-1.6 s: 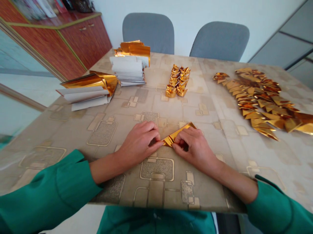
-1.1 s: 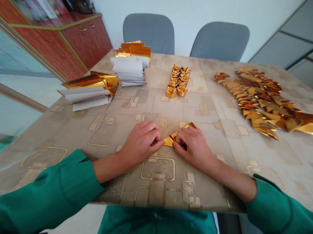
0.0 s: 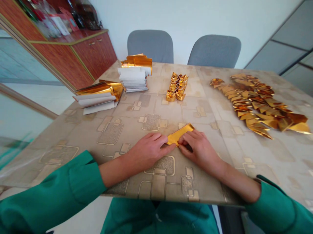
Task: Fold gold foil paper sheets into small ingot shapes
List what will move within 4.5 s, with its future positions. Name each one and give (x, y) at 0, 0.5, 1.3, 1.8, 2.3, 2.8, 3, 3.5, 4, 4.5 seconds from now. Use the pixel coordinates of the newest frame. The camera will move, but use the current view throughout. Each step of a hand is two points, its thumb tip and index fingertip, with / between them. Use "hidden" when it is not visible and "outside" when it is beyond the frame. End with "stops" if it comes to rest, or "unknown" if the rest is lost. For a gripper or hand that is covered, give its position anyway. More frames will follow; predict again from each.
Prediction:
folded gold foil sheet: (178, 136) (180, 136) (181, 135) (181, 134) (181, 143) (177, 144) (177, 145) (175, 143) (174, 139) (175, 135)
left hand: (165, 151)/(174, 146) (154, 148)/(165, 145) (169, 151)/(174, 148) (171, 141)/(169, 143) (168, 142)/(170, 141) (171, 143)/(173, 139) (171, 139)/(175, 137) (172, 149)/(172, 149) (162, 159)/(168, 156) (167, 164)/(174, 155)
right hand: (181, 144)/(181, 146) (180, 154)/(177, 147) (191, 144)/(185, 142) (191, 140)/(186, 136) (194, 147)/(190, 148) (188, 157)/(182, 159) (189, 152)/(182, 153) (182, 155)/(177, 155) (175, 147)/(179, 150) (174, 145)/(179, 148)

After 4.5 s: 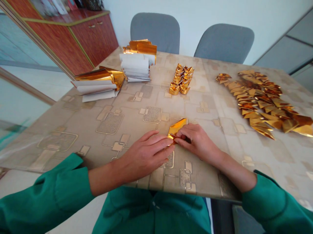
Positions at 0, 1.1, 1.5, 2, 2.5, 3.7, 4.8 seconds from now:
folded gold foil sheet: (176, 129) (177, 131) (177, 132) (176, 132) (173, 133) (175, 137) (179, 138)
left hand: (167, 157)/(174, 148) (168, 160)/(171, 150) (165, 164)/(169, 151) (170, 163)/(170, 151) (163, 164)/(166, 151) (169, 140)/(170, 135) (173, 149)/(175, 143)
right hand: (174, 139)/(179, 142) (179, 153)/(174, 148) (183, 148)/(180, 145) (177, 160)/(176, 147) (186, 146)/(184, 145) (180, 130)/(179, 127) (186, 142)/(184, 143)

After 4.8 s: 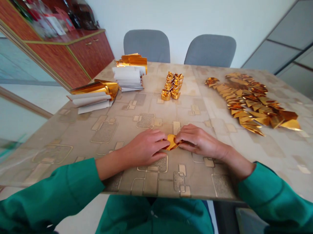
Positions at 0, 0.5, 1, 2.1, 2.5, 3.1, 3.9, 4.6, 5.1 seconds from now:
left hand: (167, 154)/(169, 147) (164, 158)/(166, 150) (163, 157)/(163, 155) (163, 161)/(167, 152) (164, 159)/(167, 150) (163, 158)/(169, 148) (154, 167)/(161, 150) (166, 161)/(170, 148) (164, 168)/(169, 149)
right hand: (178, 145)/(176, 146) (173, 140)/(174, 140) (167, 135)/(171, 136) (169, 137)/(173, 136) (169, 140)/(170, 141) (174, 134)/(175, 138) (169, 134)/(175, 133) (168, 135)/(175, 132) (173, 140)/(175, 134)

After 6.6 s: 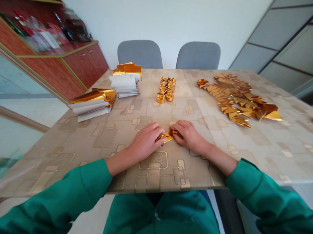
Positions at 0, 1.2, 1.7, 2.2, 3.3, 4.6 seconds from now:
folded gold foil sheet: (167, 136) (169, 132) (166, 131) (165, 131) (167, 116) (163, 129)
left hand: (165, 139)/(163, 138) (164, 133)/(163, 138) (167, 135)/(166, 134) (167, 133)/(166, 131) (163, 124)/(164, 126) (162, 128)/(159, 124)
right hand: (174, 134)/(170, 131) (176, 127)/(174, 129) (172, 133)/(170, 134) (174, 130)/(174, 133) (180, 122)/(179, 125) (170, 136)/(165, 128)

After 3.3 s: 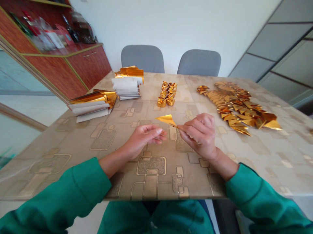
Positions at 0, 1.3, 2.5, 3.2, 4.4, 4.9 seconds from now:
folded gold foil sheet: (168, 121) (164, 134) (162, 130) stops
left hand: (164, 129)/(165, 130) (163, 133)/(159, 128) (166, 136)/(163, 129) (165, 134)/(162, 129) stops
right hand: (180, 128)/(180, 131) (170, 142)/(166, 134) (169, 132)/(174, 135) (167, 138)/(170, 136) (170, 135)/(174, 137) (169, 133)/(173, 134)

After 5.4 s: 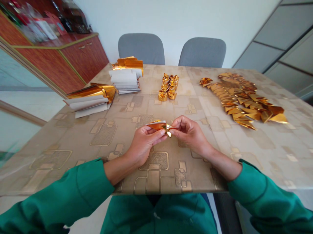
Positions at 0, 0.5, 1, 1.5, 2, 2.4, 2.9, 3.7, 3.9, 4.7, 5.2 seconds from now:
left hand: (168, 131)/(165, 125) (164, 127)/(161, 123) (167, 130)/(165, 126) (164, 126)/(162, 124) (167, 129)/(164, 127) (167, 128)/(159, 125) (167, 128)/(158, 128) (164, 133)/(167, 136) (164, 131)/(166, 129) (161, 126)/(158, 125) (165, 127)/(160, 124)
right hand: (169, 131)/(174, 129) (169, 130)/(174, 132) (169, 131)/(175, 134) (166, 136)/(171, 137) (167, 136)/(175, 138) (168, 134)/(175, 137) (170, 130)/(176, 135) (173, 126)/(182, 136) (179, 119)/(177, 132) (171, 136)/(163, 136) (178, 129)/(171, 128)

